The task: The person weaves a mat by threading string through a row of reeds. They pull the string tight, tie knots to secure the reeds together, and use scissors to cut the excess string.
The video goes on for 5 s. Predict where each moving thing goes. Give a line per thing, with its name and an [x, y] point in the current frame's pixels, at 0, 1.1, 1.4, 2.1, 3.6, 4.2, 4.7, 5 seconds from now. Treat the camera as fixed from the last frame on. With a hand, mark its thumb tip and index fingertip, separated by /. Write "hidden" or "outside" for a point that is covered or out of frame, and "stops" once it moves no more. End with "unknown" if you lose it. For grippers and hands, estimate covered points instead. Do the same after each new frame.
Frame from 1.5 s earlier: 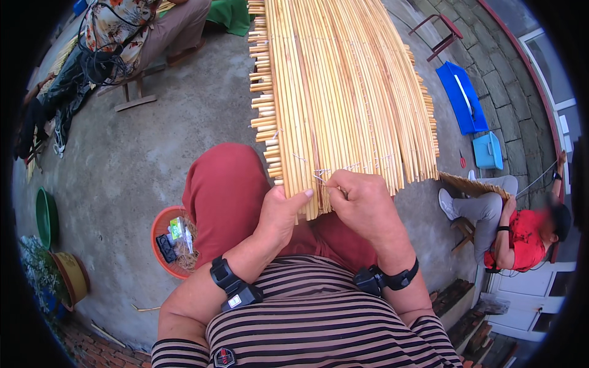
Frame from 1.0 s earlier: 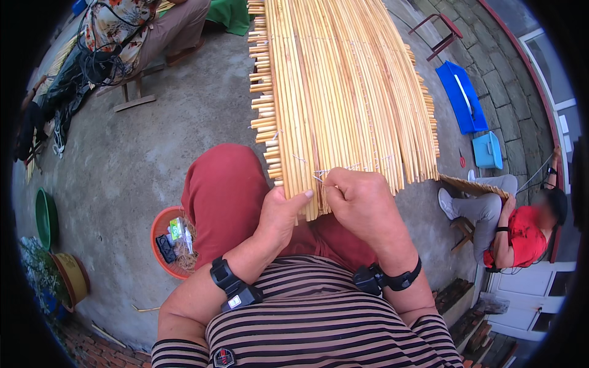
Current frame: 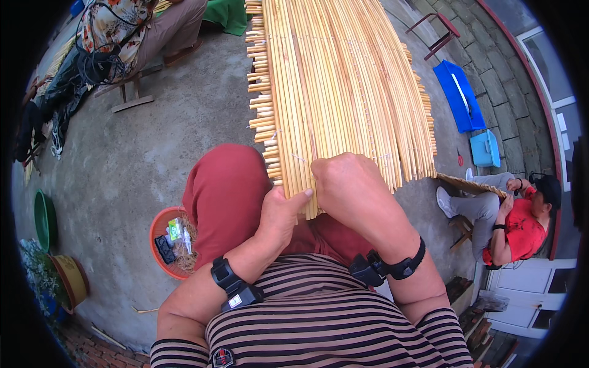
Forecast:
woven reed mat: [336, 90] [334, 90] [336, 90] [335, 93] [351, 89] [391, 32] [337, 77] [325, 91]
white string with needle: hidden hidden hidden hidden [310, 180] [338, 193] hidden hidden
left hand: [309, 191]/[311, 181] [309, 188]/[311, 185] [309, 187]/[312, 184] [310, 187]/[312, 184] [286, 198]/[286, 179] [350, 324]/[329, 242] [259, 178]/[271, 153] [220, 168]/[237, 145]
right hand: [321, 181]/[327, 183] [307, 186]/[310, 181] [307, 184]/[310, 179] [301, 181]/[305, 169] [337, 203]/[348, 166] [306, 177]/[360, 133] [344, 157]/[343, 137] [300, 192]/[287, 181]

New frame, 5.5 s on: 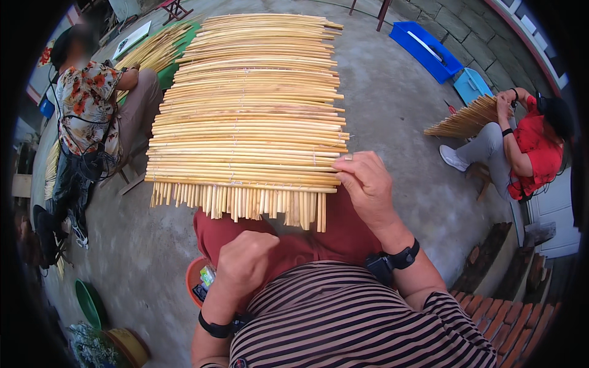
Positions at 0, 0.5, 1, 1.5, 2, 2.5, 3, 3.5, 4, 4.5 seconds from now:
woven reed mat: [248, 115] [247, 113] [249, 118] [248, 121] [254, 118] [256, 115] [261, 132] [252, 131] stops
white string with needle: hidden hidden [312, 174] [323, 182] [336, 178] [344, 177] [343, 192] [334, 205] [322, 210] [316, 208]
left hand: [271, 245]/[281, 236] [301, 214]/[298, 189] [300, 207]/[301, 188] [302, 211]/[304, 190] [293, 216]/[297, 199] [292, 215]/[278, 200] [279, 214]/[279, 197] [297, 214]/[296, 201] stops
right hand: [336, 177]/[335, 168] [307, 190]/[309, 187] [312, 181]/[316, 178] [346, 150]/[340, 166] [372, 143]/[364, 154] [366, 166]/[363, 164] [366, 174]/[363, 173] [337, 187]/[341, 186] [331, 191]/[332, 193] [326, 190]/[327, 193]

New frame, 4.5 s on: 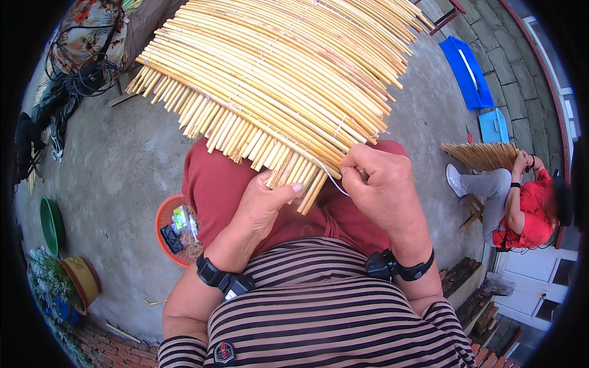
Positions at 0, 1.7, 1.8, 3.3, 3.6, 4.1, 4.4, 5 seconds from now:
woven reed mat: [278, 66] [279, 68] [279, 68] [300, 63] [298, 66] [292, 68] [292, 65] [288, 62]
white string with needle: [335, 184] [325, 167] [314, 157] [310, 175] [297, 182] hidden hidden hidden
left hand: [300, 185]/[300, 172] [303, 187]/[304, 167] [303, 187]/[304, 166] [294, 191]/[292, 172] [292, 192]/[289, 173] [289, 195]/[285, 172] [290, 197]/[290, 174] [294, 192]/[294, 166]
right hand: [353, 166]/[354, 171] [336, 157]/[340, 157] [331, 161]/[335, 161] [311, 148]/[289, 150] [308, 143]/[285, 143] [347, 124]/[330, 119] [339, 133]/[321, 126] [312, 136]/[294, 129]

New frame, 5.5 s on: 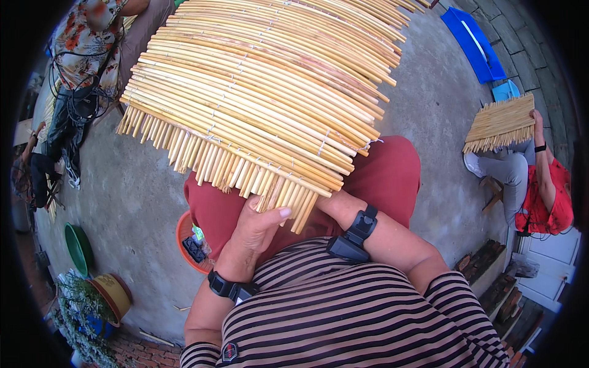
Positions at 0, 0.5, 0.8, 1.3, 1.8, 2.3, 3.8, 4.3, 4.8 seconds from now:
woven reed mat: [267, 81] [270, 67] [282, 52] outside hidden hidden [323, 53] [329, 60] [324, 68]
white string with needle: hidden hidden hidden hidden hidden hidden [319, 147] [312, 144] [307, 147]
left hand: [287, 210]/[287, 179] [277, 245]/[288, 209] [278, 189]/[293, 169] [245, 246]/[218, 218] [95, 204]/[60, 175] unknown
right hand: [302, 150]/[286, 144] [334, 133]/[318, 122] [357, 129]/[338, 115] [303, 142]/[278, 116] [292, 232]/[259, 180] [58, 253]/[61, 238] [349, 128]/[349, 126] [343, 141]/[342, 139] [322, 144]/[323, 145]

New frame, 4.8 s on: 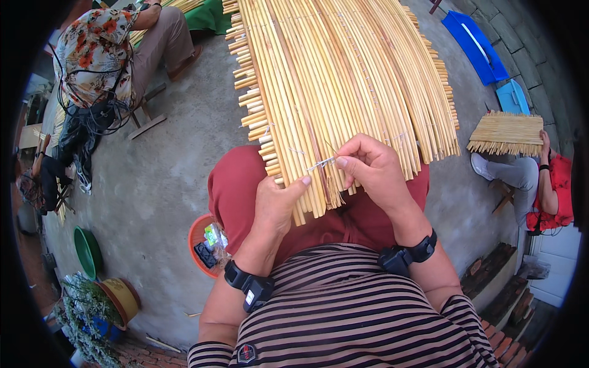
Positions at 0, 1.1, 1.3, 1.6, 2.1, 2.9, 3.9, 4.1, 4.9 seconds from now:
woven reed mat: [339, 87] [338, 80] [334, 79] [334, 77] [331, 76] stops
white string with needle: [325, 162] [313, 174] [323, 168] [323, 174] [317, 178] [313, 185] [307, 174] [308, 175] hidden
left hand: [307, 178]/[306, 165] [315, 189]/[315, 172] [313, 190]/[313, 172] [315, 193]/[317, 183] [311, 190]/[317, 182] [311, 189]/[316, 183] [308, 182]/[300, 164] [307, 183]/[300, 166] [308, 185]/[301, 171]
right hand: [339, 159]/[339, 161] [327, 172]/[332, 171] [347, 151]/[351, 153] [338, 173]/[345, 176] [327, 179]/[339, 181] [323, 179]/[328, 182] [319, 183]/[325, 178] [317, 182]/[324, 176] [317, 187]/[325, 182]

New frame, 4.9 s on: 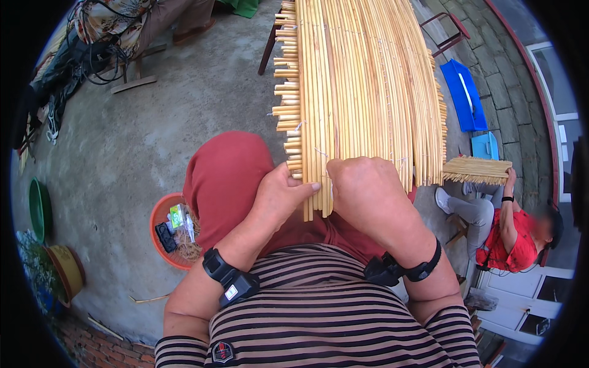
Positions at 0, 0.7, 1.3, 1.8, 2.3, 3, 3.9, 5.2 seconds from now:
right hand: [336, 185]/[341, 183] [330, 185]/[336, 184] [338, 182]/[341, 183] [329, 184]/[335, 183] [327, 183]/[333, 181] [324, 183]/[327, 178] [327, 181]/[328, 177] [327, 183]/[336, 174]

